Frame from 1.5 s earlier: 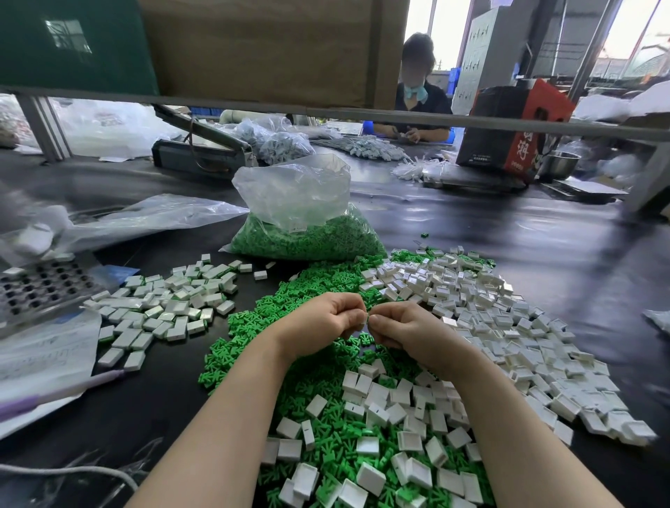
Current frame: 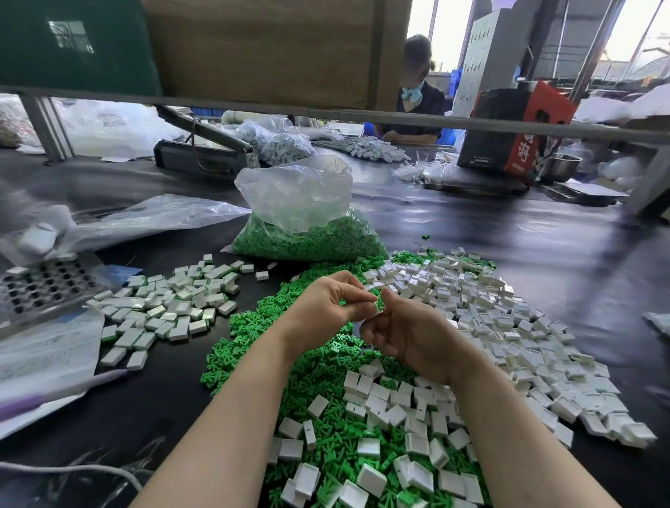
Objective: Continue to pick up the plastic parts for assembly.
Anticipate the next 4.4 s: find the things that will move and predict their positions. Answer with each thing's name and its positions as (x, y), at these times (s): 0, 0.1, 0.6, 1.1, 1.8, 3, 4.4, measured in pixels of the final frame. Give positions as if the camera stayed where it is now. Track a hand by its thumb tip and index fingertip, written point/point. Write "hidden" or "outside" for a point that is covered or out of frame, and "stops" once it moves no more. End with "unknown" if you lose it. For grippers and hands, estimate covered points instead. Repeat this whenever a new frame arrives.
left hand: (374, 308)/(379, 301) (376, 304)/(381, 300) (376, 300)/(384, 296) (378, 299)/(388, 294) (379, 296)/(387, 294) (377, 301)/(387, 305) (379, 305)/(387, 313)
right hand: (380, 290)/(362, 316) (382, 289)/(362, 310) (387, 284)/(361, 300) (386, 289)/(360, 293) (387, 282)/(361, 298) (377, 291)/(353, 295) (374, 294)/(352, 307)

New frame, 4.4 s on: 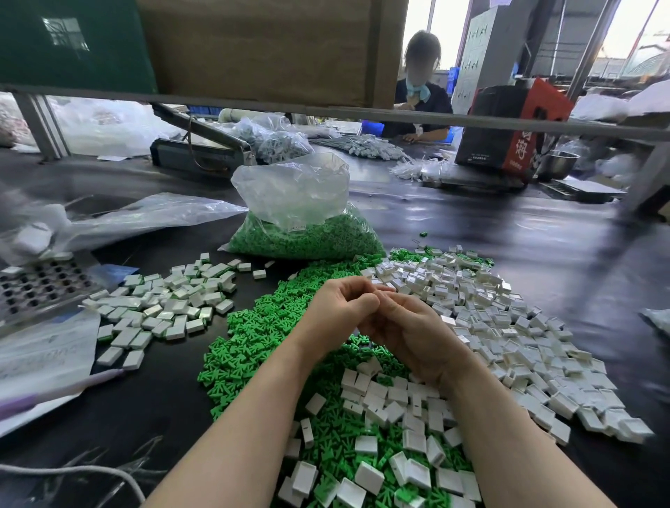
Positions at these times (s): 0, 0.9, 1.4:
left hand: (376, 303)/(384, 310) (366, 286)/(369, 277) (229, 290)/(229, 286)
right hand: (371, 292)/(349, 305) (388, 287)/(370, 290) (376, 297)/(364, 305)

